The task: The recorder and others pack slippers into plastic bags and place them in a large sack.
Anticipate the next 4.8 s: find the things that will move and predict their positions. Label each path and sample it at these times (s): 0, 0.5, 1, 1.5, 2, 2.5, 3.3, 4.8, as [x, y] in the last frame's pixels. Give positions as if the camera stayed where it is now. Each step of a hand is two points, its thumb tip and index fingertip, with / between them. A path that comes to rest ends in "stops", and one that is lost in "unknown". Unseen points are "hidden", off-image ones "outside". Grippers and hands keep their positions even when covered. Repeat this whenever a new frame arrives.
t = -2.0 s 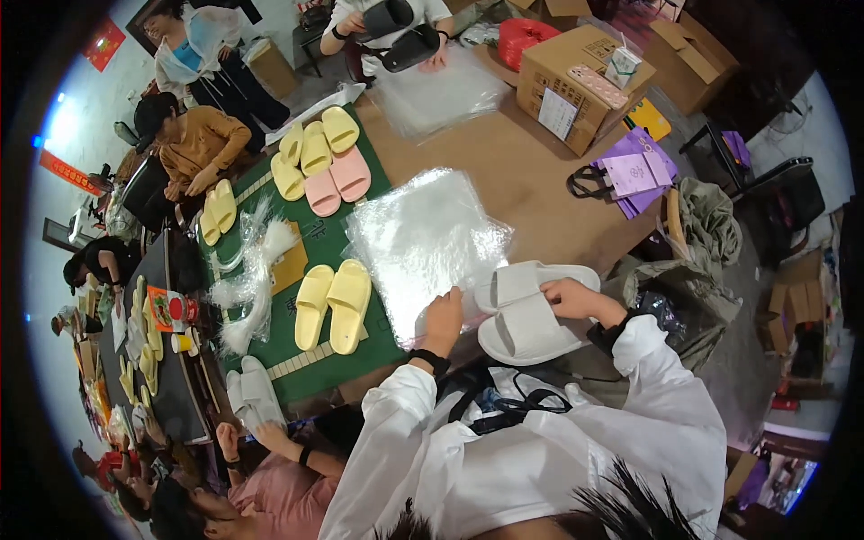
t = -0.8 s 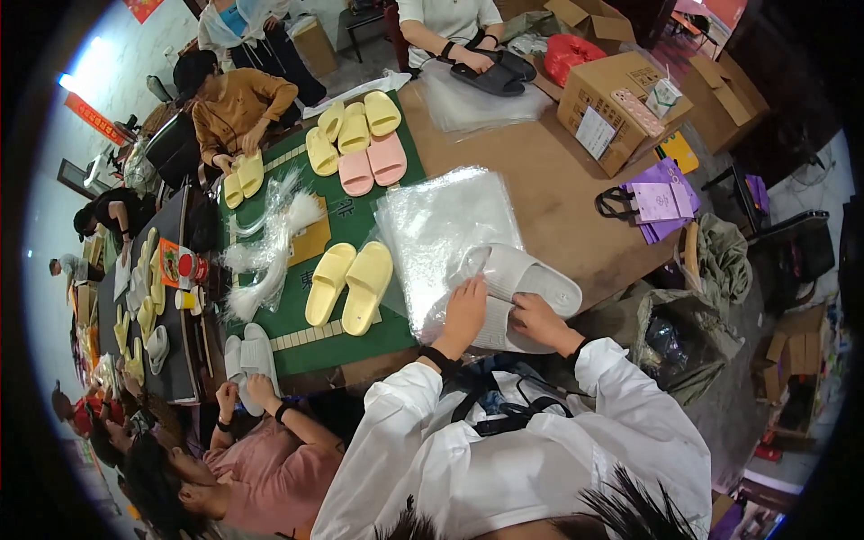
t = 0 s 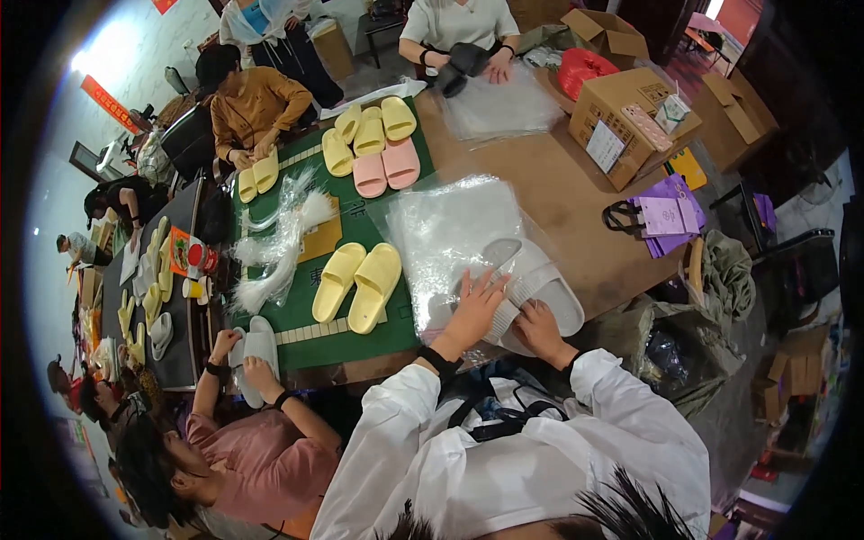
pair of grey slippers: [520, 297] [511, 282] [491, 243] [491, 240] [561, 193] stops
pair of yellow slippers: [356, 286] [356, 286] [356, 286] [356, 286] [358, 284] [409, 258] [487, 263] [472, 245]
clear plastic bag: [466, 263] [473, 260] [492, 256] [514, 241] [567, 199] stops
clear plastic bag: hidden hidden hidden hidden [475, 265] [475, 265] [458, 268] [468, 249]
left hand: [490, 308]/[502, 290] [498, 323]/[511, 308] [533, 314]/[545, 296] [504, 268]/[494, 242] [370, 302]/[365, 288] [415, 278]/[407, 260] [460, 334]/[469, 315] [445, 325]/[439, 301]
right hand: [517, 329]/[517, 318] [509, 304]/[512, 290] [497, 246]/[498, 225] [554, 196]/[548, 194] [584, 246]/[588, 241] [502, 294]/[501, 281] [482, 275]/[487, 268] [464, 278]/[475, 266]

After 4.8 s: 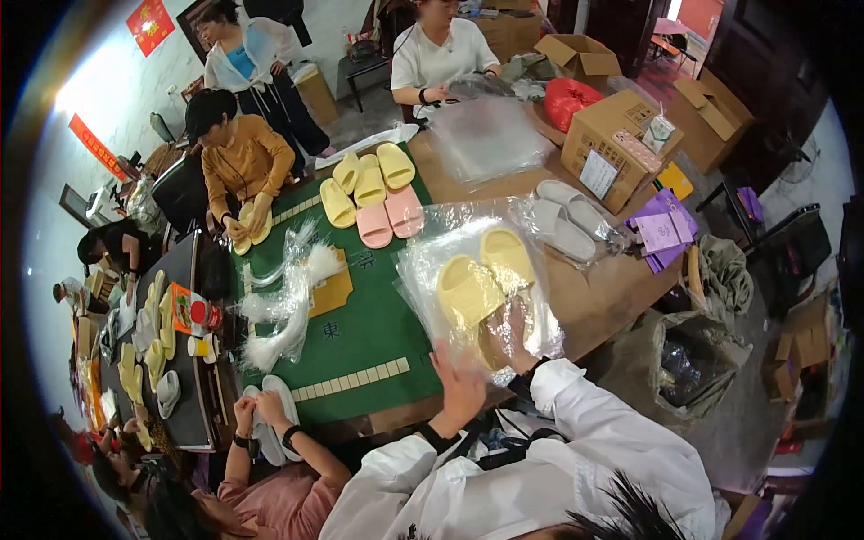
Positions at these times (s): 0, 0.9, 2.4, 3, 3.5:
pair of yellow slippers: [486, 286] [522, 303] [557, 194] stops
pair of grey slippers: [274, 420] [274, 420] [364, 360] [447, 297] [499, 294]
clear plastic bag: [482, 290] [520, 317] [565, 202] stops
left hand: [475, 367]/[469, 346] [562, 359]/[559, 333] [382, 362]/[363, 360] [453, 306]/[425, 305] [488, 340]/[484, 332]
right hand: [485, 320]/[494, 307] [559, 314]/[543, 332] [535, 303]/[531, 299] [508, 375]/[496, 358] [534, 349]/[527, 339]

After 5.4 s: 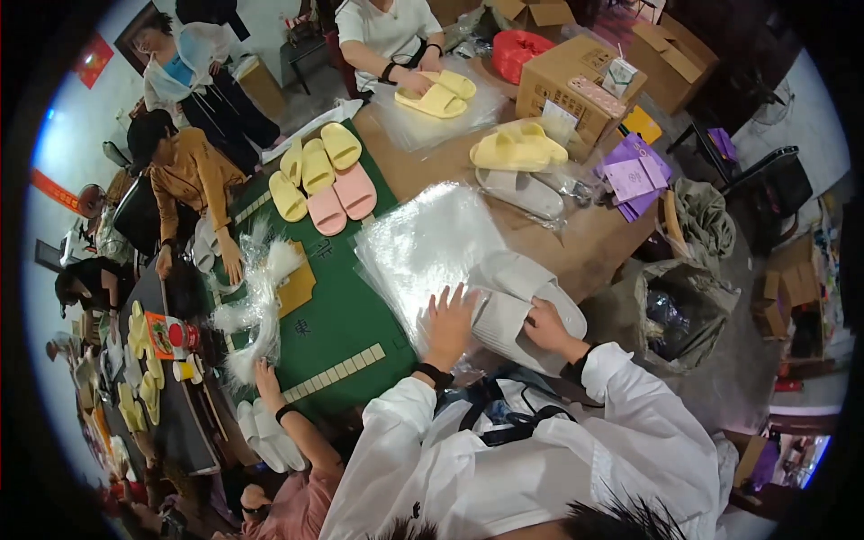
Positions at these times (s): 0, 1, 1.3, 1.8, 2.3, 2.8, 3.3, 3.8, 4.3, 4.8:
pair of grey slippers: [520, 192] [520, 192] [520, 192] [520, 192] [520, 192] [550, 172] [583, 164] [735, 267] [807, 331] [716, 300]
pair of yellow slippers: [518, 148] [518, 148] [518, 148] [518, 148] [518, 148] [523, 138] [486, 158] [674, 206] [787, 292] [694, 290]
pair of grey slippers: [524, 310] [487, 288] [447, 250] [441, 244] [434, 258] [434, 258] [440, 231] [566, 247] [722, 307] [615, 312]
clear plastic bag: [528, 197] [528, 197] [528, 197] [528, 197] [528, 197] [550, 176] [576, 167] [727, 264] [801, 332] [710, 301]
clear plastic bag: [528, 154] [528, 154] [528, 154] [528, 154] [516, 165] [527, 143] [482, 163] [660, 202] [785, 292] [691, 290]
clear plastic bag: [432, 270] [449, 268] [447, 263] [442, 264] [440, 276] [453, 268] [453, 235] [579, 252] [729, 304] [634, 309]
large grey-green woven sack: [668, 320] [668, 320] [668, 320] [668, 320] [668, 320] [668, 320] [668, 320] [668, 320] [640, 330] [652, 317]
left hand: [467, 311]/[472, 292] [499, 339]/[517, 320] [472, 328]/[480, 302] [470, 312]/[436, 293] [449, 324]/[448, 322] [424, 270]/[419, 265] [492, 204]/[492, 181] [669, 272]/[677, 247] [645, 379]/[661, 359] [633, 383]/[646, 380]
right hand: [525, 322]/[526, 320] [492, 298]/[495, 292] [457, 271]/[462, 268] [441, 249]/[447, 244] [567, 171]/[592, 170] [565, 134]/[562, 131] [506, 217]/[509, 181] [680, 246]/[698, 215] [778, 329]/[791, 315] [696, 328]/[706, 311]

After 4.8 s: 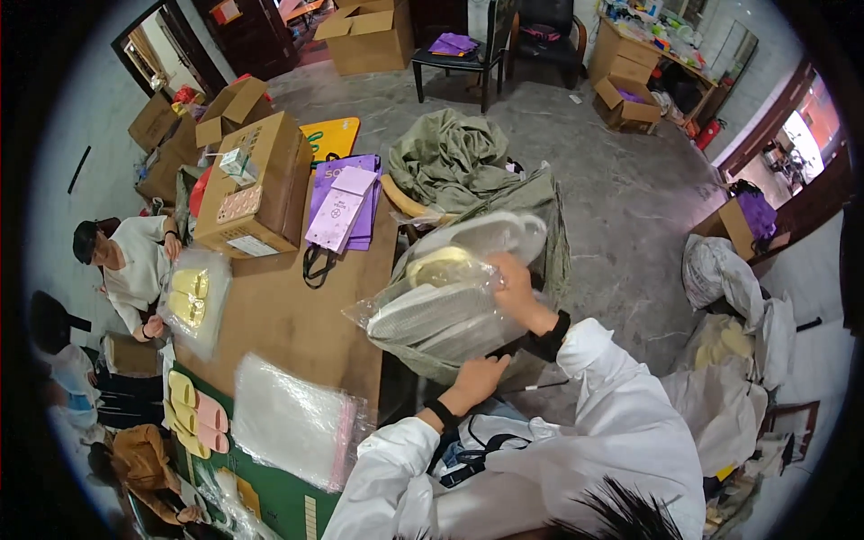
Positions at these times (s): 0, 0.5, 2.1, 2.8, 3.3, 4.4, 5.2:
pair of grey slippers: [486, 240] [492, 262] [483, 270] stops
pair of yellow slippers: [443, 267] [467, 282] [472, 321] [463, 328] stops
pair of pink slippers: [212, 423] [212, 423] [212, 423] [212, 423] [212, 423] [212, 418] [148, 457]
clear plastic bag: [486, 243] [492, 265] stops
clear plastic bag: [443, 269] [466, 283] [475, 321] [463, 328] stops
clear plastic bag: [432, 319] [455, 326] hidden hidden hidden hidden hidden
large grey-green woven sack: [466, 297] [474, 288] [469, 303] [363, 359] stops
left hand: [494, 374]/[505, 360] [484, 380]/[497, 366] [453, 396]/[456, 385] [384, 461]/[379, 449] [351, 469]/[332, 467] [237, 423]/[234, 421] [174, 464]/[167, 445]
right hand: [497, 283]/[488, 260] [503, 277]/[501, 273] [451, 334]/[452, 321] [340, 416]/[334, 409] [320, 409]/[305, 393] [367, 428]/[352, 417] [371, 434]/[347, 423]

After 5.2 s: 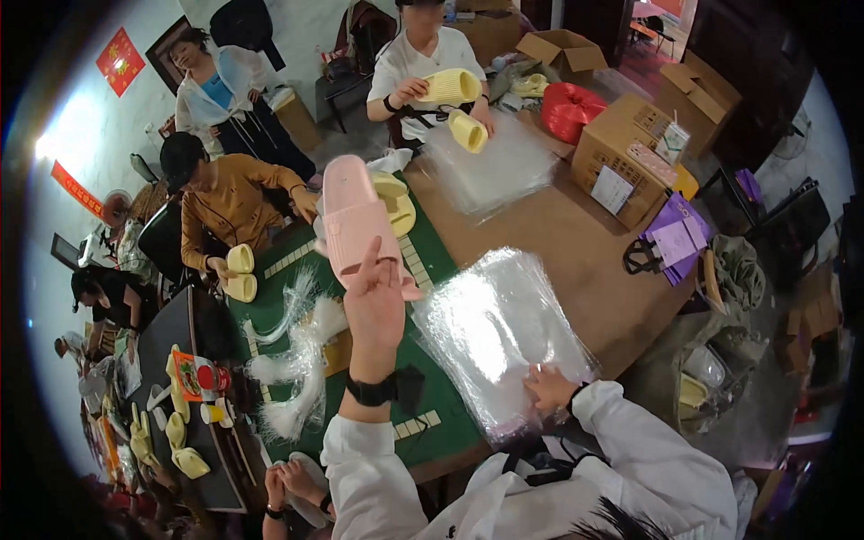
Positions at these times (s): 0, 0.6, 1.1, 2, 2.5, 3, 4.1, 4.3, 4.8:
pair of pink slippers: [362, 229] [557, 323] [532, 336] [575, 356] [612, 369] [585, 404] [563, 360] [569, 359] [569, 353]
left hand: [379, 272]/[379, 241] [508, 354]/[516, 342] [504, 411]/[505, 398] [520, 399]/[524, 379] [517, 390]/[516, 377] [517, 357]/[515, 357] [488, 366]/[482, 366] [488, 357]/[483, 355] [507, 371]/[508, 350]
right hand: [539, 407]/[525, 380] [588, 328]/[590, 317] [525, 353]/[527, 331] [583, 345]/[576, 334] [617, 364]/[614, 353] [585, 394]/[579, 384] [558, 363]/[563, 352] [561, 360]/[564, 350] [548, 352]/[551, 348]

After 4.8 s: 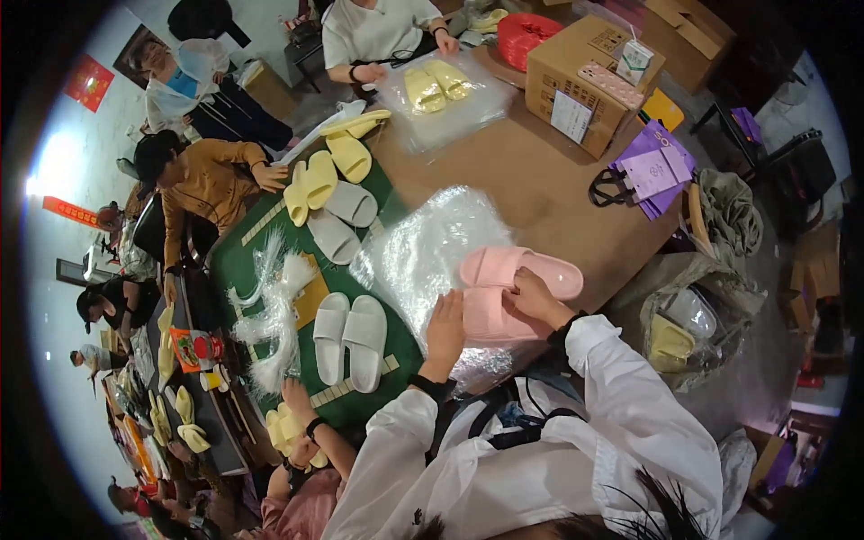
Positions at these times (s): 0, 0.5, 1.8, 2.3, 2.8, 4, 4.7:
pair of pink slippers: [516, 294] [505, 283] [558, 192] stops
pair of grey slippers: [350, 342] [350, 342] [350, 342] [347, 343] [356, 335] [469, 286] [554, 329]
clear plastic bag: [443, 277] [464, 271] [571, 195] stops
left hand: [460, 313]/[460, 291] [514, 337]/[527, 308] unknown
right hand: [504, 293]/[510, 289] [508, 296]/[507, 285] [563, 234]/[557, 223] [363, 339]/[345, 340] [359, 321]/[362, 320] [454, 301]/[460, 282] [572, 330]/[573, 326]

